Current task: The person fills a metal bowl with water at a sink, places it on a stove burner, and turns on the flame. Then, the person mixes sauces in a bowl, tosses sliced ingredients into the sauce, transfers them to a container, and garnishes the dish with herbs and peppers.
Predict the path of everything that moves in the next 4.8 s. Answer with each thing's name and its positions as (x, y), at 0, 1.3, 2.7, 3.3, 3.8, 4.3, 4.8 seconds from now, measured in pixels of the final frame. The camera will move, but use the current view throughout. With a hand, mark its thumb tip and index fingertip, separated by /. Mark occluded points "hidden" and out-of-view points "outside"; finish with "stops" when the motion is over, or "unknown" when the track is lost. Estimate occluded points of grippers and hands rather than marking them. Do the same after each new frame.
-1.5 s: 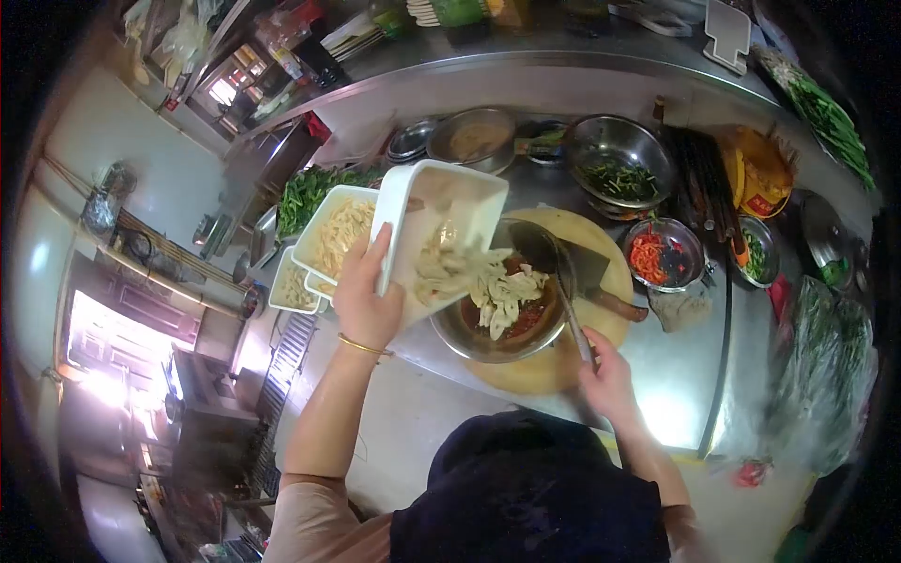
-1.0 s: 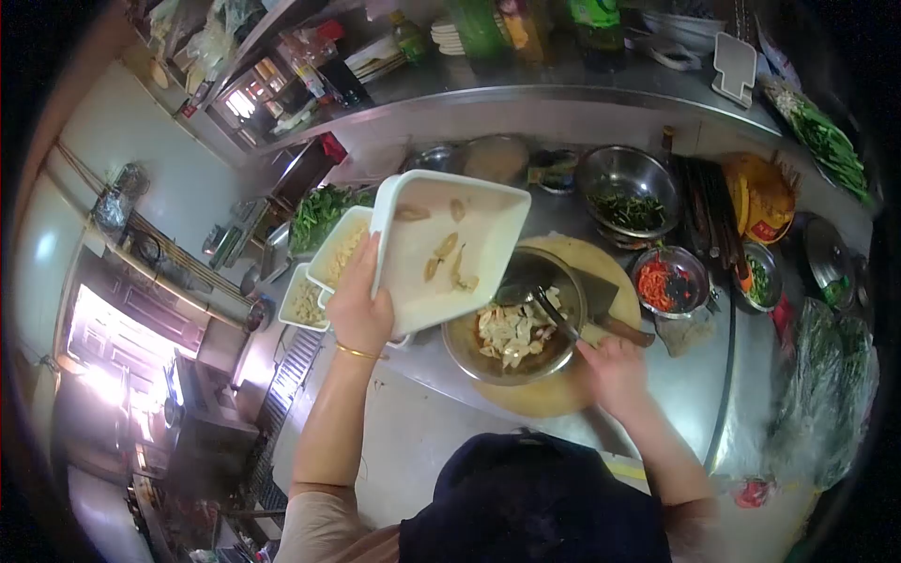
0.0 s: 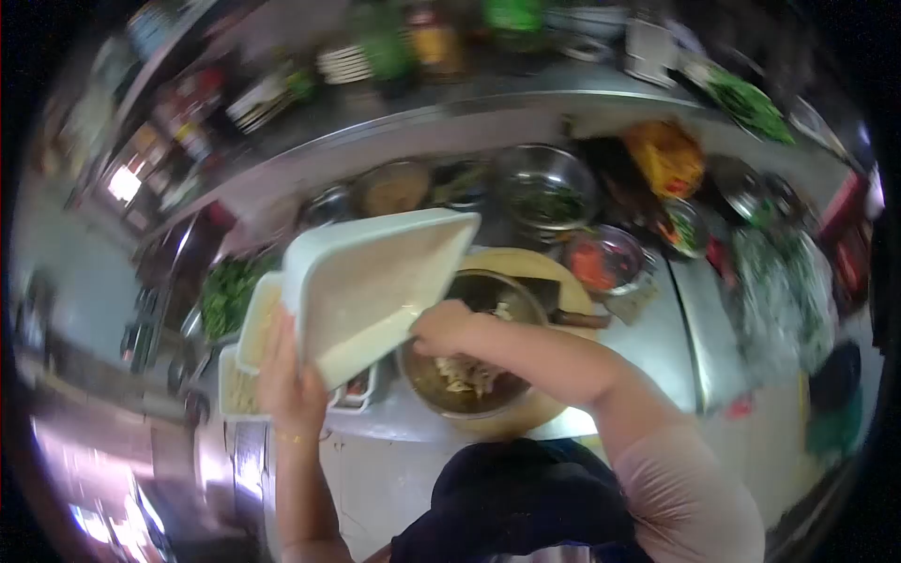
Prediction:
white rectangular plastic container: (374, 293) (689, 345) (705, 372) stops
large steel mixing bowl: (472, 346) (472, 346) (532, 301) (614, 306) (635, 281) (691, 303) (666, 286)
long metal ladle: hidden (538, 342) (565, 334) (631, 318) (701, 327) (717, 303) (726, 328)
pale sliced ingredients: (472, 369) (472, 369) (528, 305) (611, 308) (637, 288) (688, 304) (662, 287)
left hand: (293, 360)/(288, 316) (510, 425)/(515, 419) (532, 366)/(552, 359) (598, 365)/(602, 345) (636, 343)/(641, 327) (670, 355)/(672, 336) (663, 342)/(666, 326)
right hand: (421, 348)/(423, 336) (712, 333)/(714, 311) (642, 377)/(628, 357) (698, 367)/(685, 349) (752, 375)/(742, 355) (760, 366)/(751, 343) (763, 380)/(756, 360)

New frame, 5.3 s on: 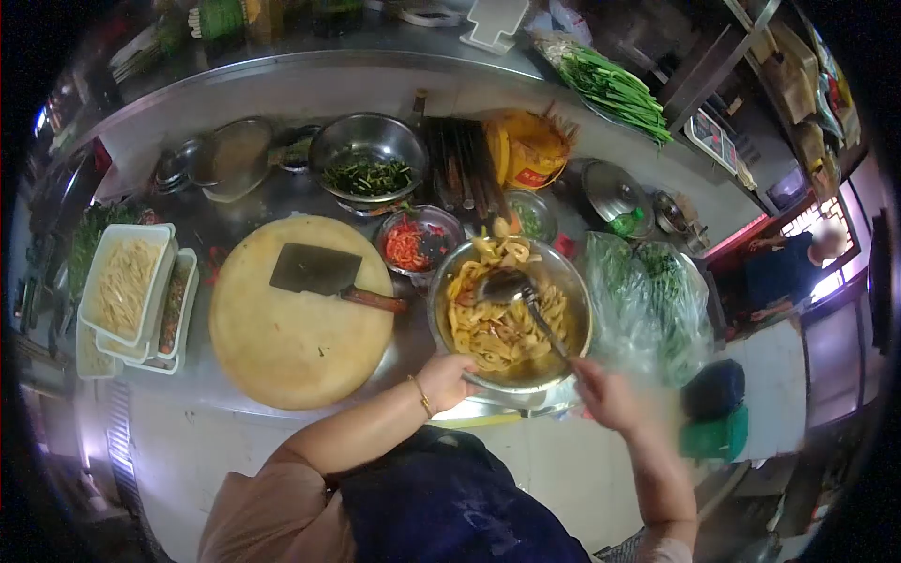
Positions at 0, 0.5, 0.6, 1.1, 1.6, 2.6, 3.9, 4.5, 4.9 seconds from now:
large steel mixing bowl: (510, 312) (480, 280) (471, 285) (503, 302) (501, 303) (577, 315) (445, 305) (268, 336) (264, 313)
long metal ladle: (535, 312) (515, 340) (544, 319) (522, 298) (521, 318) (509, 357) (548, 359) (300, 329) (300, 329)
pale sliced ingredients: (504, 310) (489, 294) (483, 305) (485, 316) (473, 322) (529, 362) (488, 354) stops
left hand: (472, 363)/(479, 339) (461, 337)/(468, 316) (457, 343)/(464, 320) (465, 353)/(472, 328) (474, 365)/(459, 326) (527, 376)/(548, 333) (430, 372)/(396, 344) (253, 401)/(244, 381) (232, 373)/(231, 363)
right hand: (584, 389)/(580, 367) (575, 399)/(565, 376) (593, 393)/(586, 368) (575, 380)/(567, 356) (563, 388)/(560, 366) (574, 418)/(572, 400) (585, 428)/(586, 409) (352, 232)/(356, 219) (345, 168)/(357, 154)

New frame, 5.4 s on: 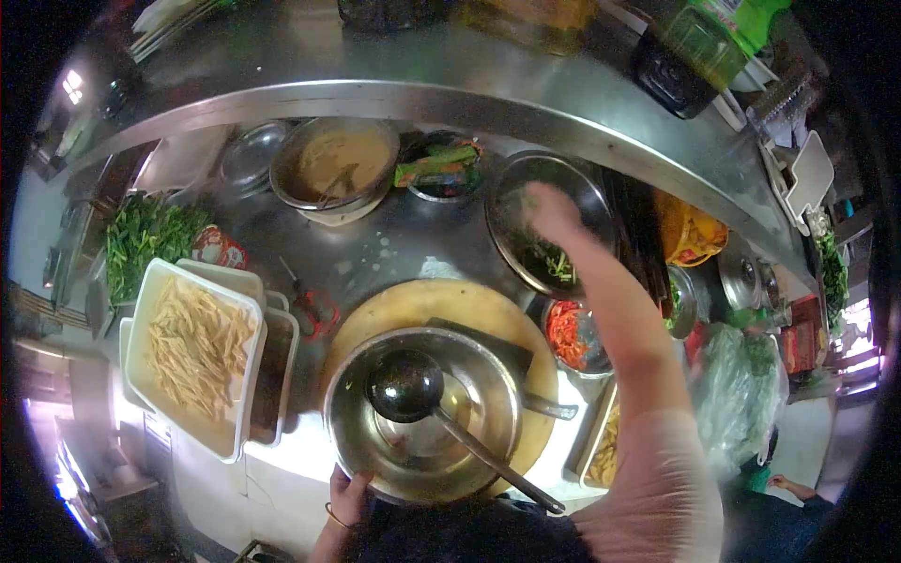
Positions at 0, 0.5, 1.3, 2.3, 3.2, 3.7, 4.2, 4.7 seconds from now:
steel bowl of green herbs: (550, 222) (550, 222) (550, 222) (550, 222) (550, 222) (550, 222) (536, 184) (552, 179)
handful of green herbs: (542, 225) (595, 242) (657, 429) (628, 421) (629, 421) (625, 422) stops
small green vegetable piece: hidden hidden hidden (697, 344) (422, 256) (454, 219) (476, 257) hidden
left hand: (368, 470)/(361, 449) (318, 488)/(325, 469) (533, 502)/(544, 484) (694, 342)/(689, 336) (420, 260)/(410, 252) (448, 227)/(443, 223) (473, 263)/(466, 255) (516, 260)/(522, 249)
right hand: (526, 217)/(525, 197) (604, 223)/(601, 219) (667, 426)/(664, 419) (640, 438)/(647, 426) (647, 431)/(655, 418) (615, 389)/(613, 380) (573, 226)/(568, 227) (591, 201)/(582, 200)

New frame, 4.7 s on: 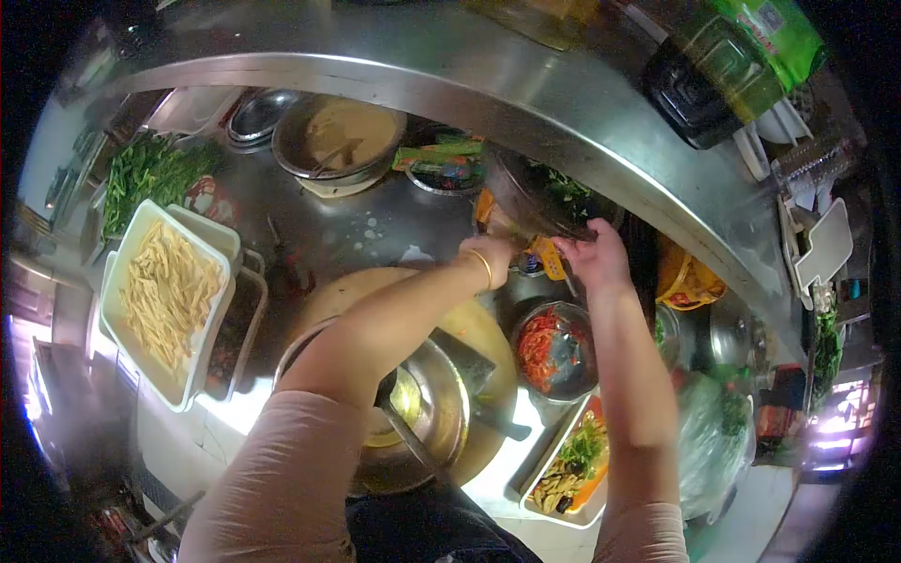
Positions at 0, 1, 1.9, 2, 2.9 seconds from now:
steel bowl of green herbs: (552, 190) (500, 186) stops
pinch of red pepper slices: hidden (559, 336) (578, 345) (598, 352) (594, 473)
left hand: (500, 266)/(508, 255) (253, 414)/(244, 393) (303, 472)/(300, 463) (299, 472)/(296, 464) (303, 462)/(303, 454)
right hand: (589, 221)/(580, 219) (565, 329)/(575, 307) (572, 351)/(571, 347) (591, 364)/(588, 362) (595, 485)/(602, 475)

